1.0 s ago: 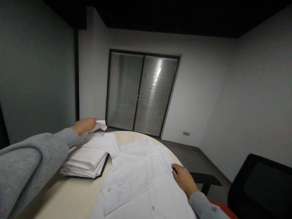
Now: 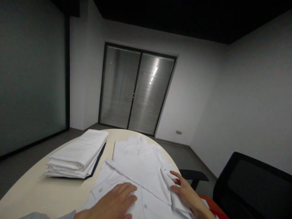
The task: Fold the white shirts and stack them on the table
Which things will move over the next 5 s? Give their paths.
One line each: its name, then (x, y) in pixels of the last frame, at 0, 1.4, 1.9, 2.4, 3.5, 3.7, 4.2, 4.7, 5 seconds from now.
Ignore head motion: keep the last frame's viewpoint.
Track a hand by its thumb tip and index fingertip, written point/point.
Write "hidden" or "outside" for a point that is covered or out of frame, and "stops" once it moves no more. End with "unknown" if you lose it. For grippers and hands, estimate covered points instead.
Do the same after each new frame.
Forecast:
white button-up shirt: (137, 186) (138, 192) (139, 200) (139, 199) (134, 201) (137, 201) (138, 185) (137, 184) (136, 184)
left hand: outside/(139, 205) (127, 164)/(129, 156) unknown
right hand: (172, 188)/(169, 172) (174, 174)/(174, 166) (175, 183)/(172, 173) (179, 187)/(173, 170) (156, 182)/(155, 171) (158, 186)/(157, 174) (165, 156)/(167, 159) (160, 158)/(162, 158) (160, 156)/(162, 157)

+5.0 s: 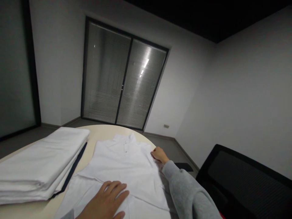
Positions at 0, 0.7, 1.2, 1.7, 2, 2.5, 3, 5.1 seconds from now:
white button-up shirt: (124, 187) (126, 190) (134, 185) (137, 185) (137, 183) (132, 185) (133, 187) (121, 208)
left hand: (120, 213)/(130, 195) (120, 217)/(131, 198) (152, 141)/(150, 141) (149, 143)/(149, 140) (150, 142)/(151, 141) (151, 142)/(152, 140) (151, 143)/(152, 142) (105, 153)/(98, 150)
right hand: (150, 152)/(152, 153) (158, 159)/(161, 161) (162, 167)/(163, 165) (166, 162)/(166, 164) (169, 165)/(167, 166) (152, 162)/(152, 154) (154, 154)/(154, 149) (146, 164)/(147, 155)

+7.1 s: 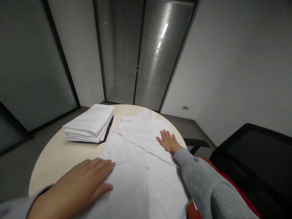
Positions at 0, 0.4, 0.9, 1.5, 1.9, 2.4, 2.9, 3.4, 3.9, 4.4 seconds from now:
white button-up shirt: (141, 164) (145, 163) (144, 151) (144, 152) (144, 151) (145, 150) stops
left hand: (108, 184)/(116, 167) (137, 117)/(139, 115) (135, 116)/(136, 112) (137, 115)/(138, 114) (136, 114)/(138, 117) (145, 120)/(146, 117) (146, 122)/(151, 122) (149, 123)/(151, 121) (149, 122)/(149, 119) (145, 119)/(148, 118)
right hand: (157, 137)/(161, 132) (157, 141)/(161, 134) (153, 118)/(155, 116) (156, 119)/(156, 118) (160, 119)/(157, 120) (148, 120)/(148, 117) (153, 120)/(154, 117) (156, 119)/(155, 116) (150, 118)/(149, 115) (151, 120)/(152, 116)

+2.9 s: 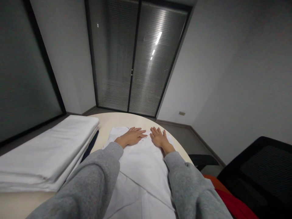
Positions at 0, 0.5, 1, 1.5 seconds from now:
left hand: (142, 138)/(148, 137) (146, 140)/(149, 136) (146, 139)/(146, 133) (140, 134)/(144, 132)
right hand: (151, 134)/(152, 129) (154, 133)/(153, 129) (147, 132)/(146, 127) (148, 134)/(149, 129)

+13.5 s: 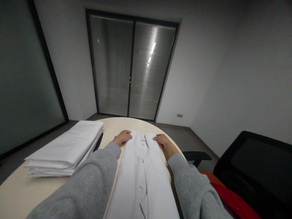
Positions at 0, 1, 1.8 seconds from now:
white button-up shirt: (142, 179) (142, 207) (142, 214)
left hand: (133, 138)/(133, 135) (120, 173)/(131, 168) (123, 165)/(135, 158)
right hand: (153, 136)/(154, 137) (170, 183)/(162, 175) (169, 177)/(165, 175)

